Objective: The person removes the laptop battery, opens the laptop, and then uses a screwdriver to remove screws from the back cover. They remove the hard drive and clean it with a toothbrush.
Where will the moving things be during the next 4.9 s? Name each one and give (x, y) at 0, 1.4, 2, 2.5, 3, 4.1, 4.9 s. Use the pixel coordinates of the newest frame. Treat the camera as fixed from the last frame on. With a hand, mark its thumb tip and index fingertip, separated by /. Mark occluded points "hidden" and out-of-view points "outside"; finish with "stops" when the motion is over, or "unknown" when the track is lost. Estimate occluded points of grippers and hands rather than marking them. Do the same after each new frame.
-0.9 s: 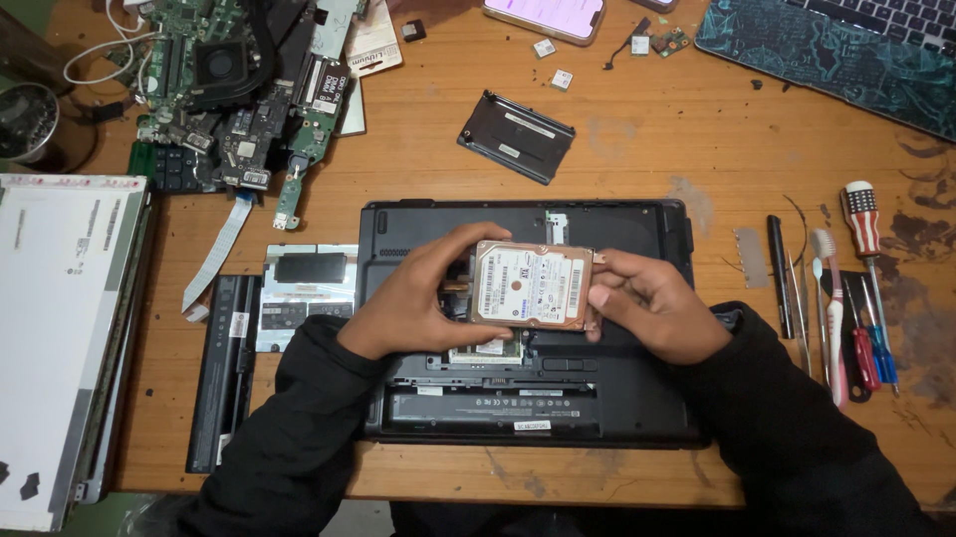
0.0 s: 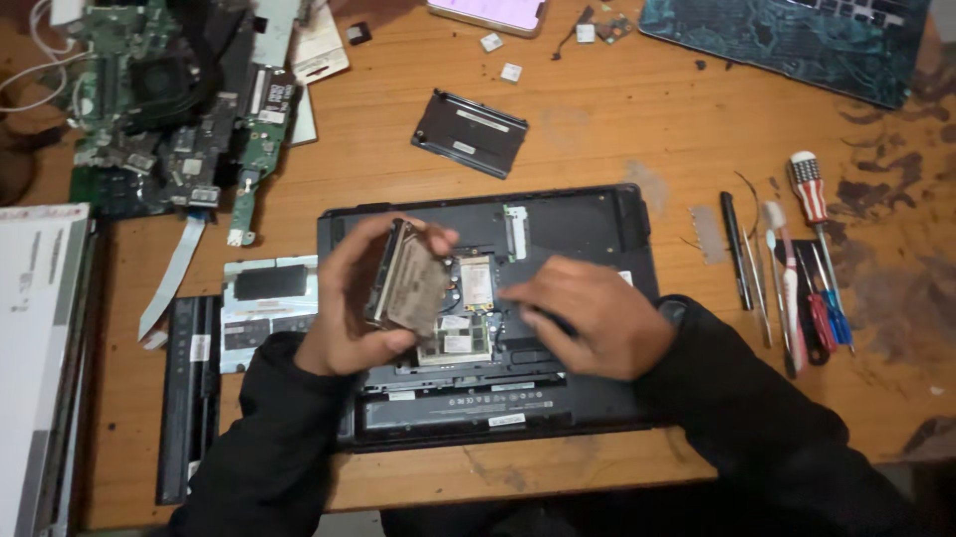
laptop hard drive in metal caddy: (409, 283) (461, 281) (469, 295) (468, 317) (468, 347) (468, 343) (462, 342)
pink and white toothbrush: (787, 289) (799, 239) (591, 272) (576, 301) (585, 311) (580, 324) (586, 314)
left hand: (413, 340)/(417, 223) (482, 319)/(464, 232) (486, 339)/(479, 248) (488, 367)/(491, 269) (476, 390)/(501, 288) stops
right hand: (533, 317)/(509, 290) (801, 182)/(824, 188) (542, 298)/(544, 277) (529, 334)/(533, 327) (535, 344)/(532, 341) (544, 347)/(544, 343) (546, 344)/(548, 343)

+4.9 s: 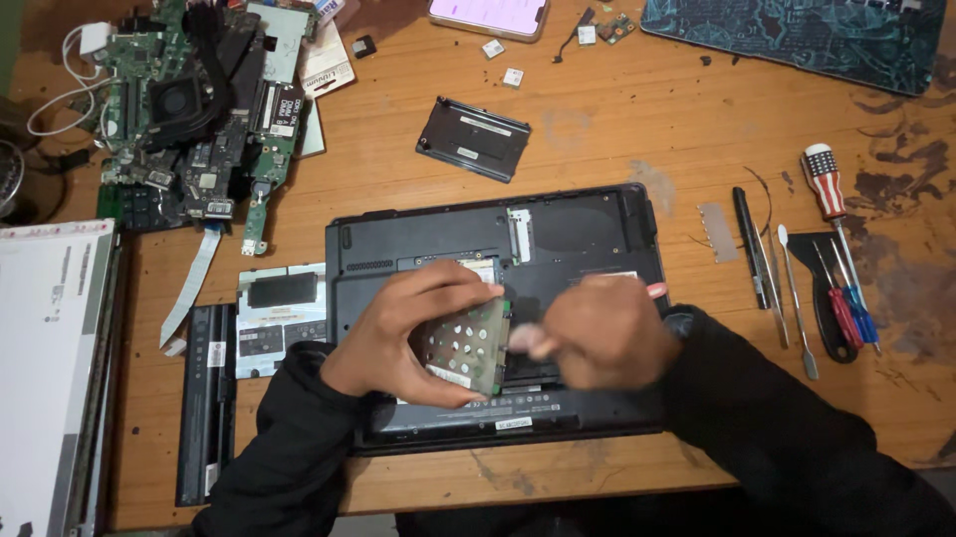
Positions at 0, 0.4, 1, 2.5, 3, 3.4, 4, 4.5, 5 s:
laptop hard drive in metal caddy: (465, 345) (469, 335) (480, 329) (479, 329) (475, 326) (473, 328) (463, 304) (457, 288) (466, 303)
pink and white toothbrush: (587, 315) (589, 306) (594, 260) (589, 291) (583, 290) (577, 314) (588, 263) (594, 244) (579, 255)
left hand: (474, 396)/(499, 294) (483, 383)/(500, 280) (490, 371)/(508, 285) (493, 373)/(500, 283) (495, 371)/(493, 276) (493, 381)/(493, 284) (488, 348)/(480, 251) (483, 326)/(467, 235) (488, 339)/(483, 252)
right hand: (552, 345)/(553, 345) (548, 317)/(550, 319) (524, 341)/(567, 316) (535, 356)/(566, 322) (538, 328)/(559, 320) (529, 348)/(560, 328) (563, 264)/(566, 227) (606, 249)/(597, 239) (596, 255)/(580, 250)

